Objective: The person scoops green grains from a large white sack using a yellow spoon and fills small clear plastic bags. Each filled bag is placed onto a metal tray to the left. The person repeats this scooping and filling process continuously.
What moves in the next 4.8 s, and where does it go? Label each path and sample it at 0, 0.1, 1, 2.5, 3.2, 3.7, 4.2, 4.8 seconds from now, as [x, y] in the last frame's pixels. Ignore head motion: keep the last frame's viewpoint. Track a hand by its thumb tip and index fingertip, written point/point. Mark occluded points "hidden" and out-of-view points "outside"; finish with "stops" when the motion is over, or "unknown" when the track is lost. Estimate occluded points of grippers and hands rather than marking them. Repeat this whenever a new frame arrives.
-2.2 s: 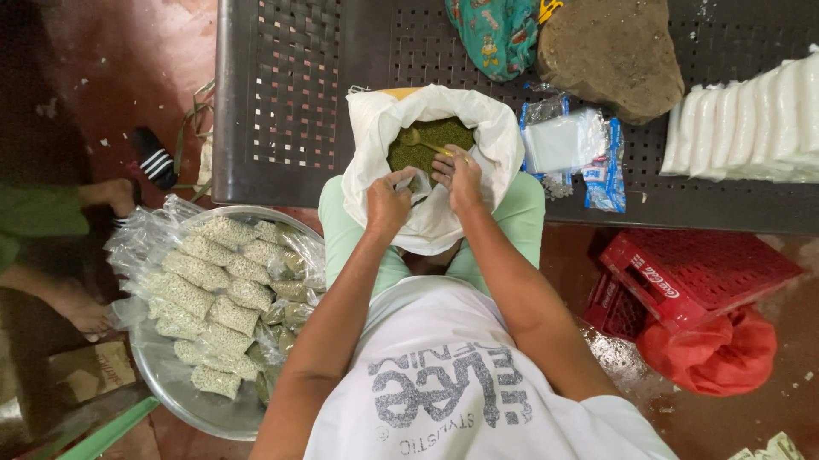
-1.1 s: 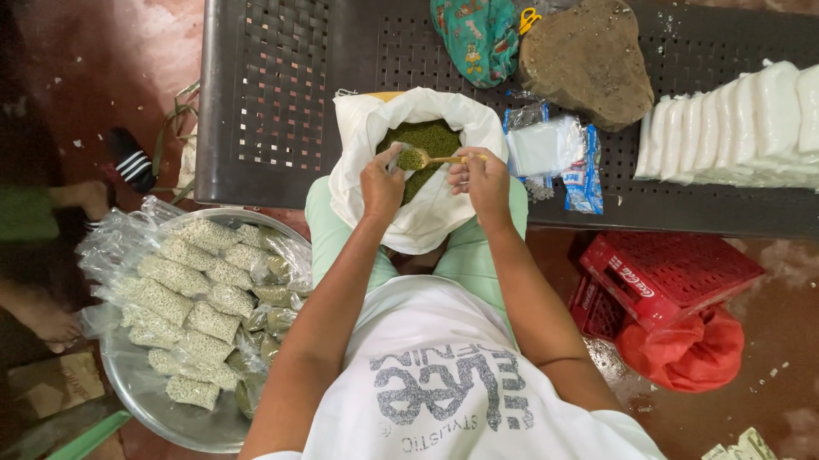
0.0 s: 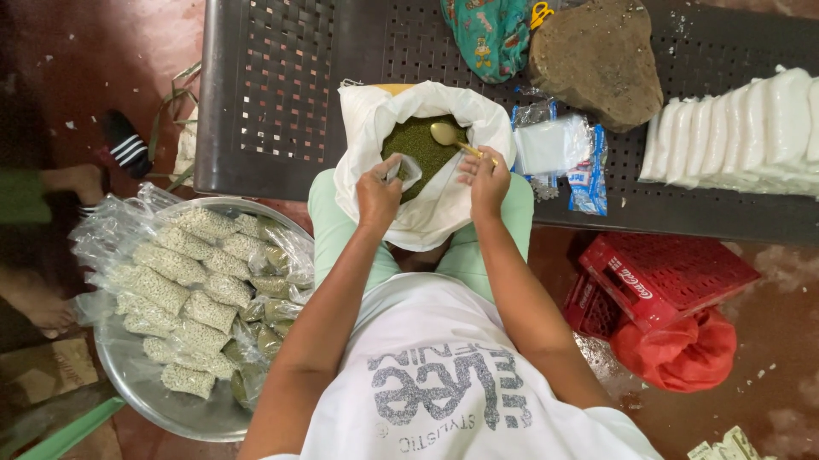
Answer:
yellow spoon: [463, 146] [463, 145] [445, 146] [458, 165] [427, 165] [472, 152] [473, 141] [466, 151]
right hand: [487, 155]/[479, 148] [484, 158]/[476, 149] [466, 158]/[461, 149] [499, 168]/[486, 162] [435, 168]/[431, 162] [485, 159]/[478, 151] [469, 158]/[465, 146] [485, 173]/[483, 162]

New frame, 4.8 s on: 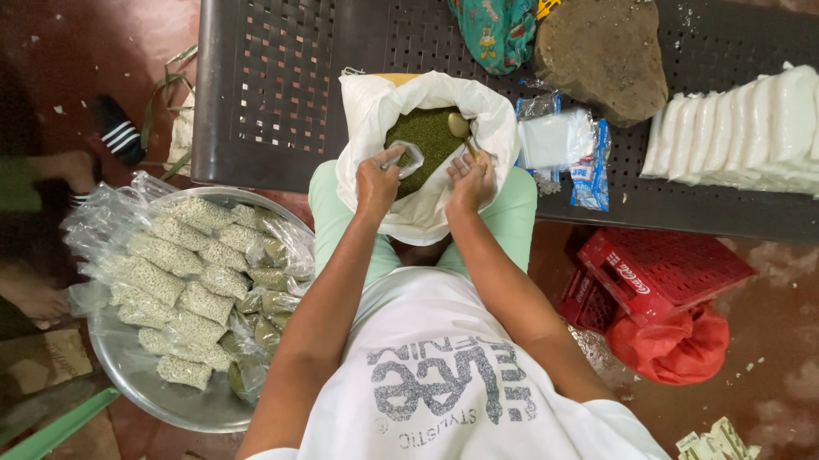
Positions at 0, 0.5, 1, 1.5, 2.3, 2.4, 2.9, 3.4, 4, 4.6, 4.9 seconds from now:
yellow spoon: [467, 142] [431, 142] [432, 135] [435, 133] [438, 140] [444, 143] [476, 158] [442, 160] [449, 146] [449, 131] [431, 131]
left hand: [391, 171]/[401, 149] [393, 171]/[401, 148] [396, 170]/[401, 152] [399, 173]/[410, 151] [397, 174]/[406, 147] [397, 173]/[407, 145] [409, 172]/[416, 143] [407, 172]/[413, 143] [396, 175]/[398, 144] stops
right hand: [486, 164]/[484, 153] [456, 156]/[451, 148] [457, 143]/[449, 134] [458, 146]/[451, 135] [469, 152]/[460, 142] [479, 155]/[469, 146] [519, 169]/[506, 161] [466, 159]/[451, 156] [479, 156]/[463, 151] [468, 140]/[461, 133] [451, 137]/[442, 129]

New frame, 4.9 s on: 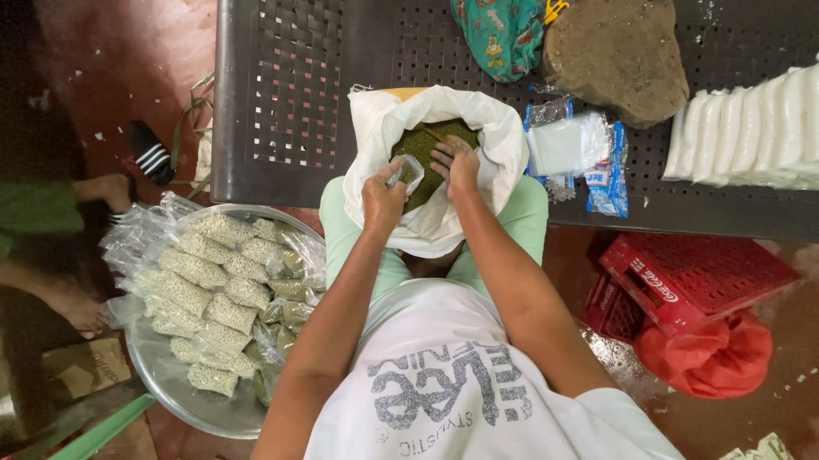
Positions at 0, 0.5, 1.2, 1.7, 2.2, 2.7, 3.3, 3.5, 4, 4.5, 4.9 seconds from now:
yellow spoon: [439, 138] [431, 145] [474, 162] [434, 174] [462, 151] [473, 156] [464, 170] [475, 177] [480, 189] [486, 167] [482, 155]
small clear plastic bag: [407, 174] [409, 173] [416, 169] [417, 175] [415, 178] [415, 182] [417, 178] [422, 180] [435, 179] [427, 185] [425, 188]
left hand: [399, 188]/[401, 158] [401, 188]/[403, 159] [407, 185]/[408, 155] [415, 192]/[418, 159] [410, 196]/[410, 164] [407, 199]/[404, 166] [411, 196]/[408, 161] [415, 197]/[413, 164] [428, 195]/[431, 162] [419, 202]/[418, 168] [418, 205]/[416, 171]
right hand: [459, 144]/[450, 136] [453, 149]/[444, 142] [516, 170]/[503, 164] [450, 176]/[442, 170] [491, 157]/[479, 149] [498, 170]/[491, 162] [491, 185]/[480, 177] [504, 191]/[495, 183] [512, 191]/[497, 186] [510, 178]/[496, 172] [506, 166]/[497, 157]

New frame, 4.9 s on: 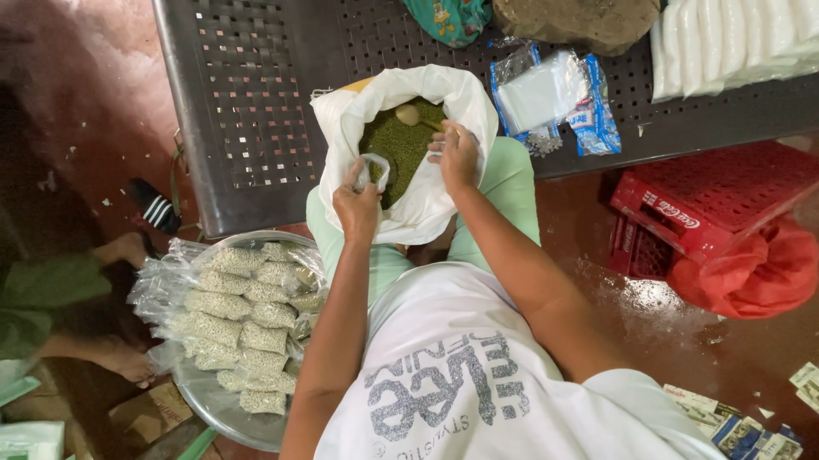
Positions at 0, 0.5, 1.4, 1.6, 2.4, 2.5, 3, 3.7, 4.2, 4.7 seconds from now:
yellow spoon: [426, 124] [415, 141] [430, 143] [427, 153] [420, 127] [427, 130] [432, 148] [421, 149] [422, 154] [403, 165]
right hand: [453, 129]/[444, 123] [443, 138]/[432, 135] [473, 144]/[458, 140] [466, 145]/[450, 144] [450, 124]/[435, 125] [456, 129]/[443, 126] [454, 153]/[443, 149] [449, 154]/[439, 149] [466, 153]/[450, 151] [418, 156]/[410, 155]

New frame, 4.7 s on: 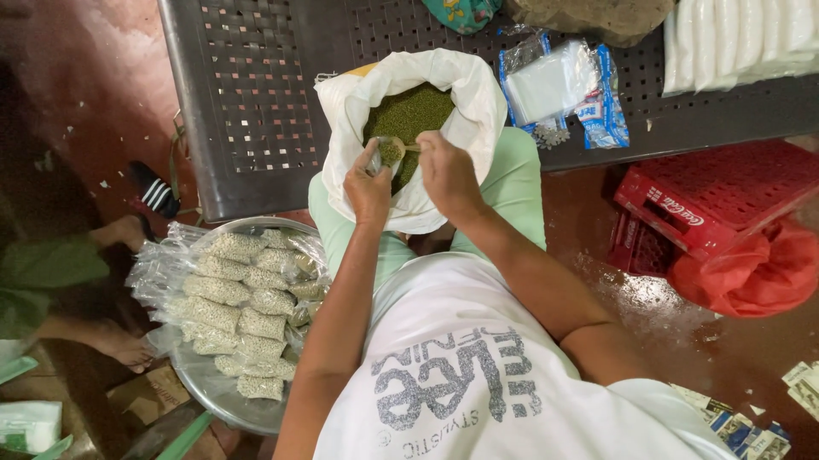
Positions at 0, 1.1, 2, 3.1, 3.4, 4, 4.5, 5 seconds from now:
yellow spoon: [411, 148] [418, 120] [429, 132] [420, 128] [447, 109] [427, 107] [400, 121] [421, 117]
right hand: [427, 140]/[418, 139] [447, 118]/[436, 116] [471, 132]/[458, 129] [443, 133]/[431, 126] [467, 116]/[456, 107] [452, 112]/[444, 107] [433, 121]/[422, 118] [450, 122]/[440, 117]

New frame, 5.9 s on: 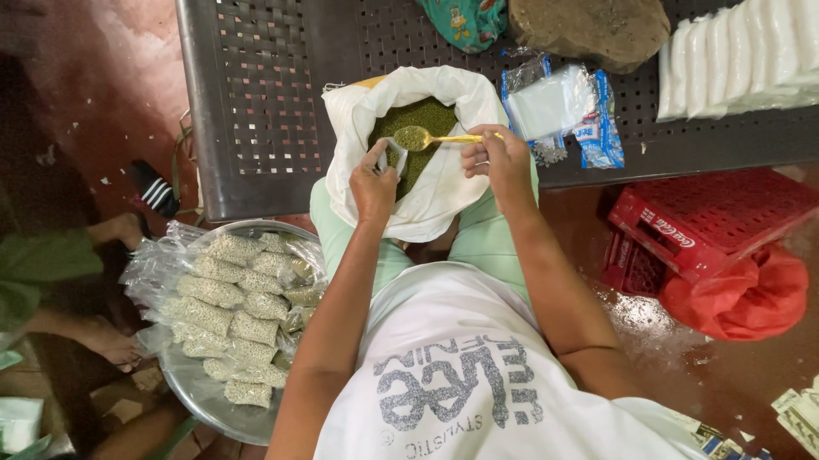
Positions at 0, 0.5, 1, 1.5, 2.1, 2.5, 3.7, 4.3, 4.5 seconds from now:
yellow spoon: [442, 138] [404, 155] [430, 124] [425, 120] [419, 129] [418, 138] [398, 162] [436, 125] [441, 121]
small clear plastic bag: [392, 156] [390, 159] [383, 162] [381, 165] [380, 166] [382, 168] [385, 168] [378, 172] [377, 172]
left hand: [389, 173]/[383, 140] [387, 174]/[383, 142] [382, 181]/[375, 148] [379, 183]/[373, 151] [380, 185]/[374, 151] [381, 189]/[374, 155] [384, 187]/[380, 153] [376, 190]/[367, 159] [375, 190]/[367, 159]
right hand: [488, 133]/[472, 133] [410, 157]/[409, 150] [456, 122]/[444, 119] [452, 125]/[442, 120] [444, 133]/[434, 128] [444, 139]/[434, 135] [407, 164]/[404, 159] [463, 129]/[452, 123] [465, 129]/[457, 123]

